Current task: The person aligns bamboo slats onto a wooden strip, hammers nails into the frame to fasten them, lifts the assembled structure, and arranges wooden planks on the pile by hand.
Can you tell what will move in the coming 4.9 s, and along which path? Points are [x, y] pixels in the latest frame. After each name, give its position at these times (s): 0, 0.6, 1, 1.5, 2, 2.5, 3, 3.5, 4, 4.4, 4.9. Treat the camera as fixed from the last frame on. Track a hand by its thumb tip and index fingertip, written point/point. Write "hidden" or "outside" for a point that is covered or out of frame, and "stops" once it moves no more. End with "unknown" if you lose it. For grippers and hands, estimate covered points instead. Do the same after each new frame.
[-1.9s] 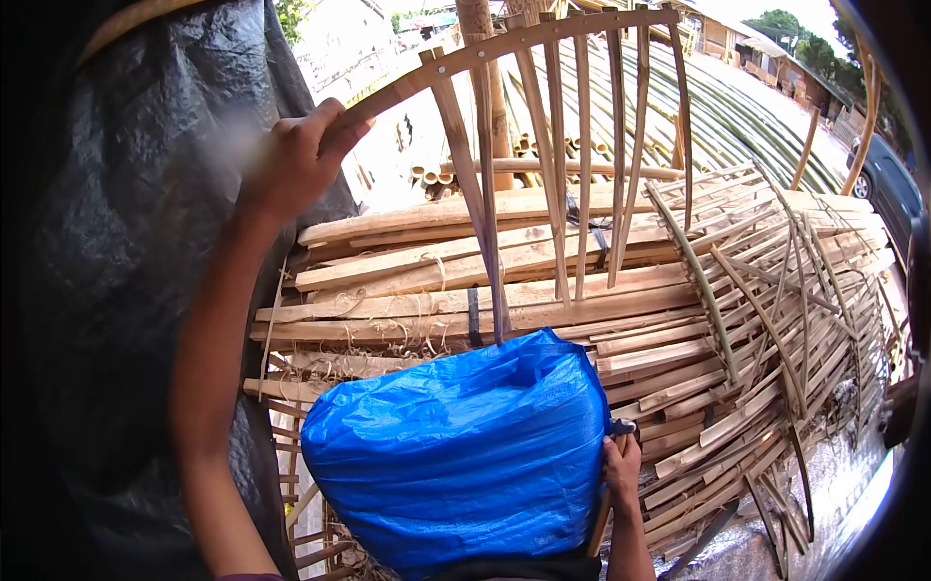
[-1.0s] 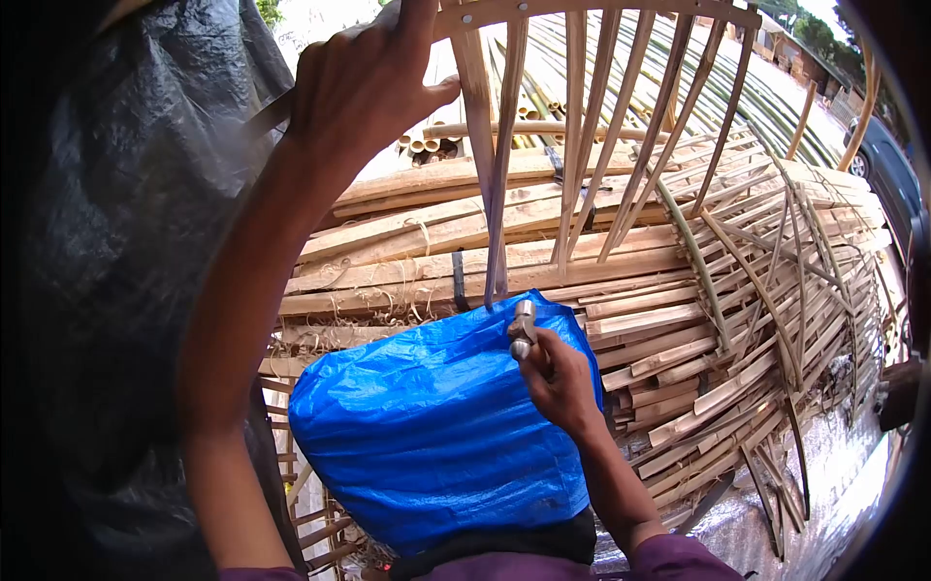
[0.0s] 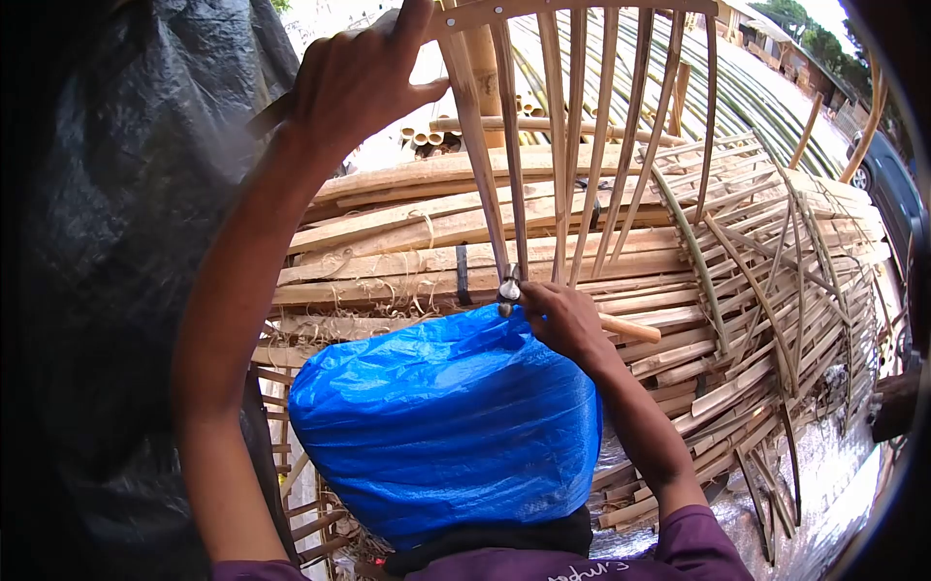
bamboo slat frame: [567, 116] [563, 95] [525, 128] [514, 85] [477, 83] [489, 88] [504, 88] [512, 78] [531, 82] [510, 147] [499, 158]
ball-peen hammer with wooden handle: [544, 302] [561, 261] [557, 328] [548, 384] [678, 224] [671, 181] [682, 253] [547, 428] [556, 418] stops
left hand: [437, 77]/[414, 13] [444, 53]/outside [394, 67]/[370, 44] [363, 7]/outside [294, 38]/[272, 39] [291, 42]/[268, 45] [343, 56]/[332, 58] [404, 49]/[389, 47] [420, 95]/[406, 106] [431, 207]/[427, 214] [442, 226]/[432, 229]
right hand: [530, 304]/[522, 290] [542, 260]/[542, 249] [536, 321]/[536, 309] [529, 385]/[529, 365] [673, 204]/[668, 204] [662, 167]/[657, 168] [669, 239]/[671, 233] [533, 429]/[539, 414] [543, 419]/[547, 405] stops

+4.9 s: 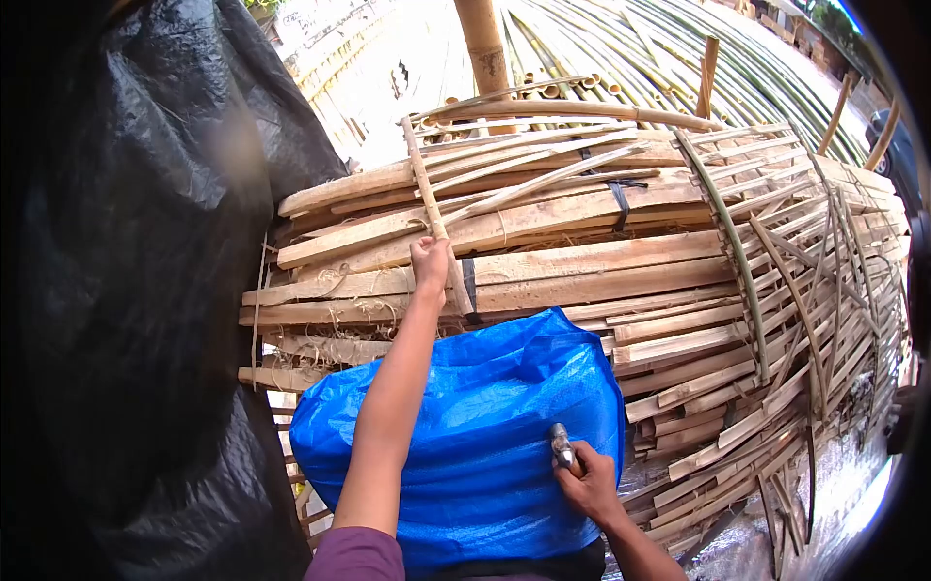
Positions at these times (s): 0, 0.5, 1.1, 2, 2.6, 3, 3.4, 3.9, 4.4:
left hand: [445, 236]/[434, 238] [437, 301]/[428, 280] [310, 315]/[312, 300] [444, 358]/[439, 334] [407, 351]/[389, 345] [403, 354]/[384, 345] [384, 348]/[368, 335] [263, 352]/[255, 356] [310, 306]/[311, 302]

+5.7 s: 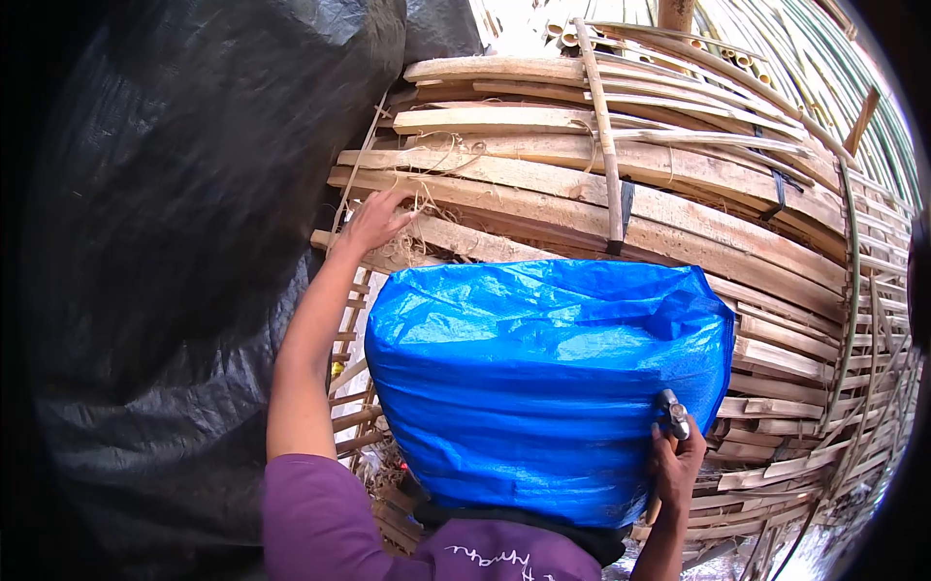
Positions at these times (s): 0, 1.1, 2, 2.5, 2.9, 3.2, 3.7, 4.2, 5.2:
tangled clump of bamboo shavings: [390, 221] [389, 220] [369, 240] [358, 241] [301, 279] [316, 313] hidden hidden hidden
left hand: [410, 216]/[407, 197] [437, 216]/[438, 218] [427, 256]/[381, 204] [394, 244]/[368, 210] [314, 272]/[302, 243] [346, 336]/[330, 298] [349, 302]/[345, 304] [406, 251]/[387, 238] [388, 244]/[363, 219]
right hand: [654, 428]/[662, 430] [654, 428]/[661, 427] [655, 429]/[663, 423] [656, 429]/[665, 420] [658, 428]/[668, 421] [659, 429]/[674, 407] [659, 427]/[675, 402] [658, 429]/[673, 404] [659, 426]/[671, 416]

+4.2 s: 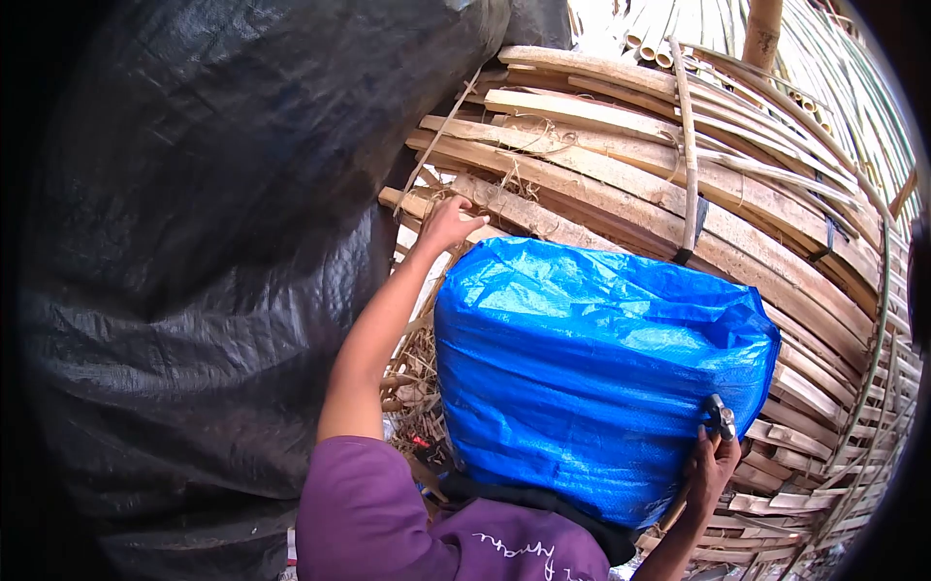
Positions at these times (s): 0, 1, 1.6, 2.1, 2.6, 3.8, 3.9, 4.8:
left hand: [486, 221]/[465, 206] [461, 213]/[439, 184] [445, 204]/[432, 178] [403, 172]/[411, 156] [410, 290]/[408, 270] [458, 238]/[457, 198] [474, 249]/[484, 211] [419, 218]/[416, 211]

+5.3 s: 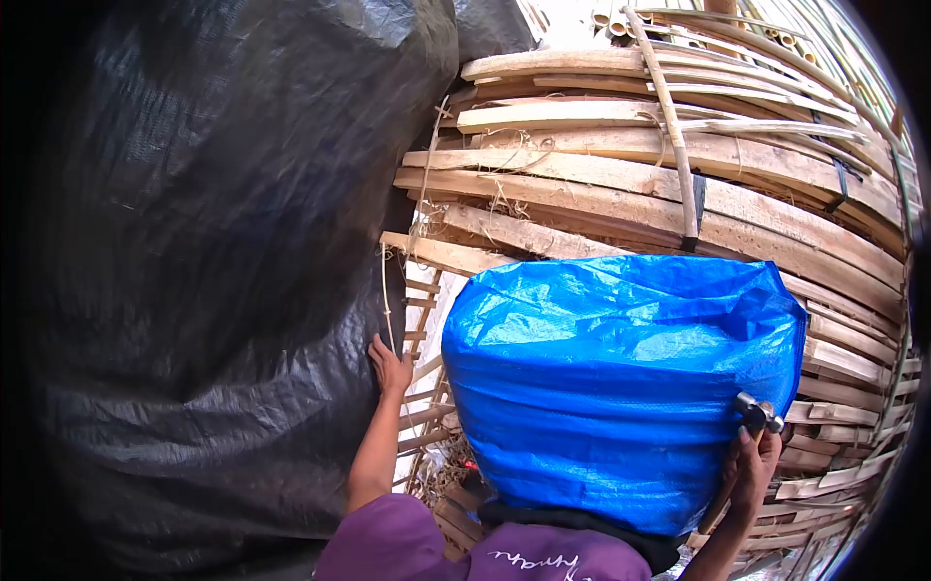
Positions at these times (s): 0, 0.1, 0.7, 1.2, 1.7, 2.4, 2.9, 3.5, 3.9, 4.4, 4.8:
small tuft of bamboo shavings: [506, 203] [506, 203] [506, 207] [509, 207] [511, 207] [422, 313] hidden hidden hidden hidden hidden
left hand: [404, 350]/[378, 334] [414, 339]/[394, 320] [524, 220]/[485, 203] [512, 215]/[504, 211] [508, 209]/[501, 208] [421, 308]/[417, 302] [472, 264]/[471, 241] [496, 246]/[501, 217] [511, 249]/[502, 217] [530, 216]/[515, 216] [517, 212]/[515, 209]

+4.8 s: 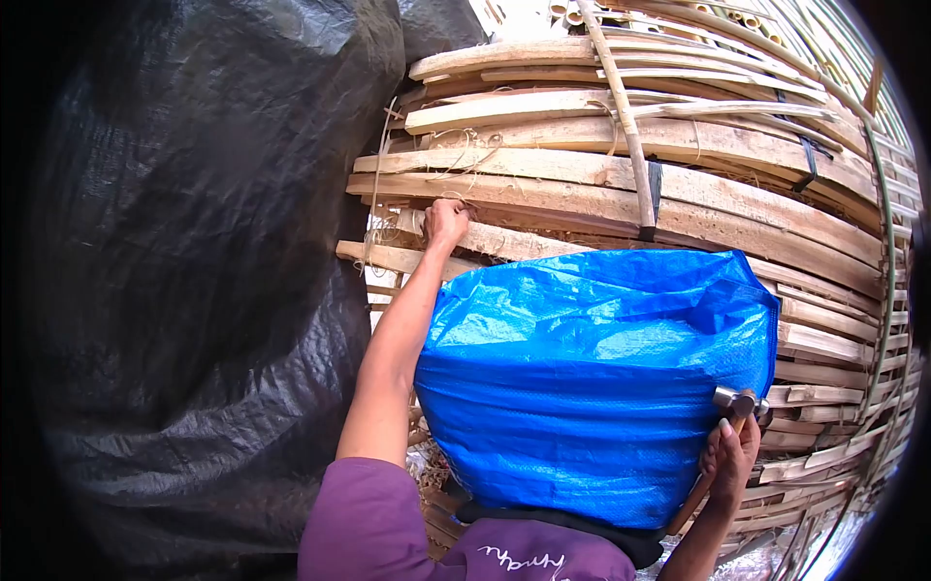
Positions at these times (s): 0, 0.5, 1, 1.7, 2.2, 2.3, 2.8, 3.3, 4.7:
curly bamboo shaving strands: [467, 150] [467, 150] [476, 145] [595, 133] [542, 119] [524, 114] [376, 159] [450, 132] hidden
left hand: [468, 212]/[466, 209] [480, 175]/[431, 153] [495, 148]/[486, 142] [621, 148]/[605, 136] [564, 128]/[561, 127] [522, 107]/[526, 111] [379, 155]/[376, 158] [503, 141]/[454, 119] [385, 342]/[376, 335]

